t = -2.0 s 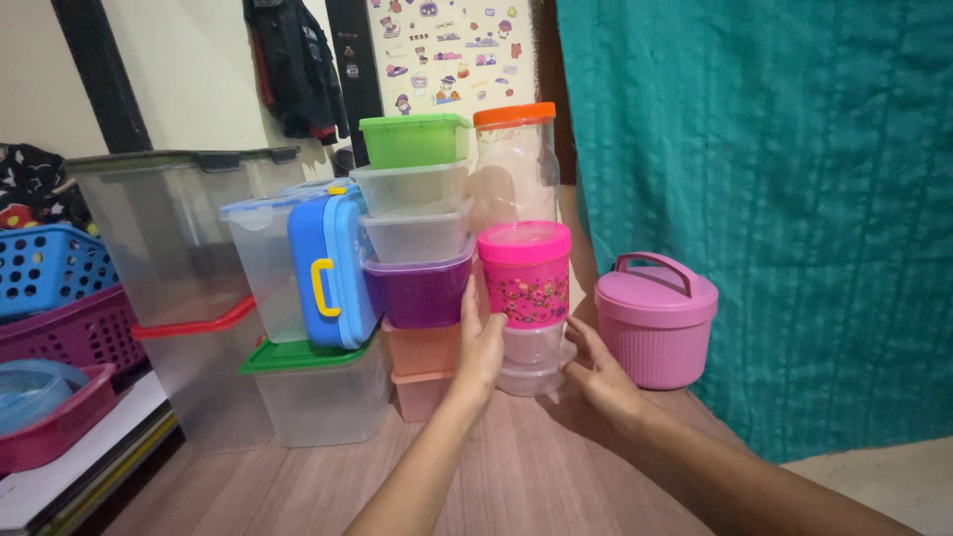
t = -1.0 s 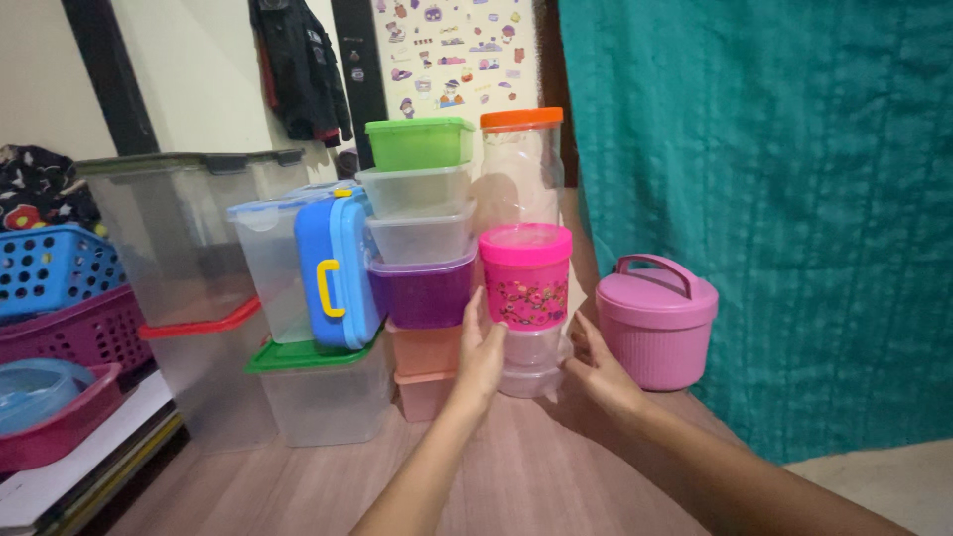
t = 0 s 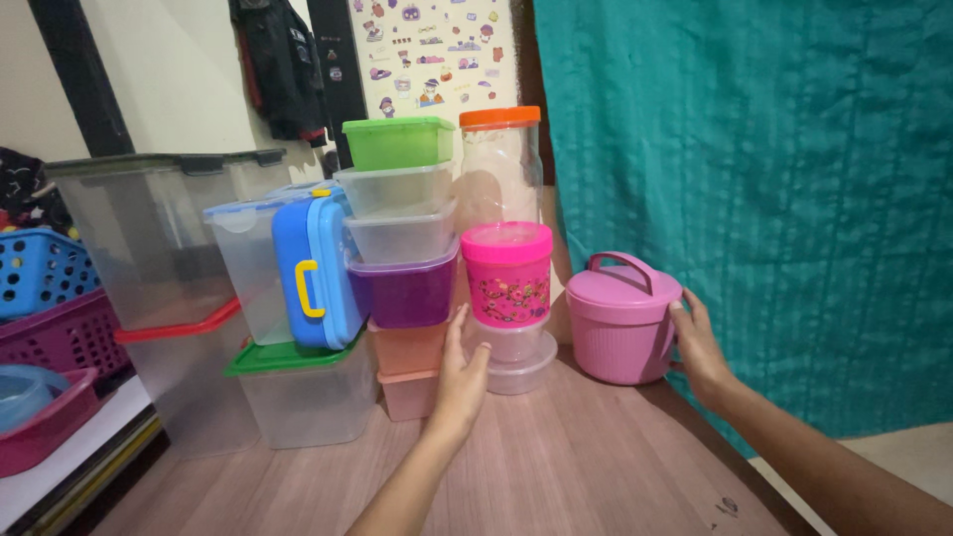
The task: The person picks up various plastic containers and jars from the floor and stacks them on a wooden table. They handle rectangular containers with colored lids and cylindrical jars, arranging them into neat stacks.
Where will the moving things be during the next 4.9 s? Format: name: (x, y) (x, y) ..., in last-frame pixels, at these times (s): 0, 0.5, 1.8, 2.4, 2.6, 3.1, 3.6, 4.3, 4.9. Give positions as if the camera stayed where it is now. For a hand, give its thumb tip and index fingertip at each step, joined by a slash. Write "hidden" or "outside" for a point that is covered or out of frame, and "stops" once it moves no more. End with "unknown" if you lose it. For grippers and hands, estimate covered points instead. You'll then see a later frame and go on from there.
left hand: (485, 345)/(463, 305) (483, 354)/(462, 314) (378, 238)/(387, 204) (415, 220)/(407, 170) (407, 196)/(376, 120) (416, 199)/(396, 129) (421, 210)/(394, 130) (278, 335)/(236, 266) (240, 436)/(172, 390)
right hand: (675, 299)/(686, 290) (663, 312)/(674, 294) (587, 121)/(603, 76) (534, 106)/(547, 72) (519, 117)/(551, 73) (491, 147)/(522, 104) (501, 153)/(536, 98) (490, 227)/(510, 149) (290, 489)/(245, 456)

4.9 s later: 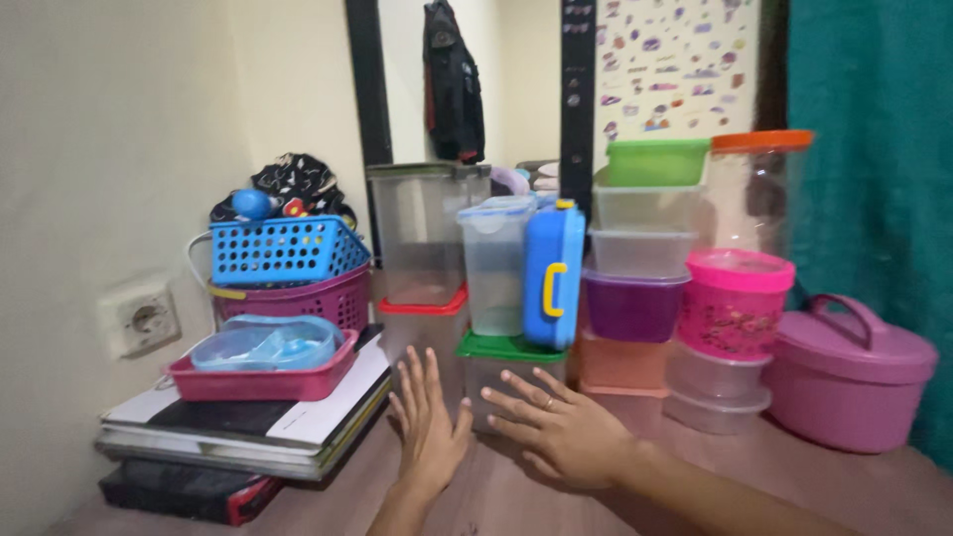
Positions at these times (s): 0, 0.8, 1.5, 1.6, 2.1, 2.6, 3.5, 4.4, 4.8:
left hand: (467, 403)/(426, 352) (498, 412)/(483, 350) (606, 445)/(610, 387) (604, 443)/(609, 386) (643, 452)/(641, 386) (745, 464)/(752, 407) (768, 481)/(763, 419) (683, 365)/(706, 319) (520, 380)/(567, 341)
right hand: (526, 460)/(492, 420) (559, 463)/(520, 443) (693, 450)/(656, 418) (684, 443)/(654, 415) (723, 455)/(681, 414) (852, 472)/(800, 426) (885, 494)/(823, 439) outside/(893, 297) (926, 411)/(826, 353)

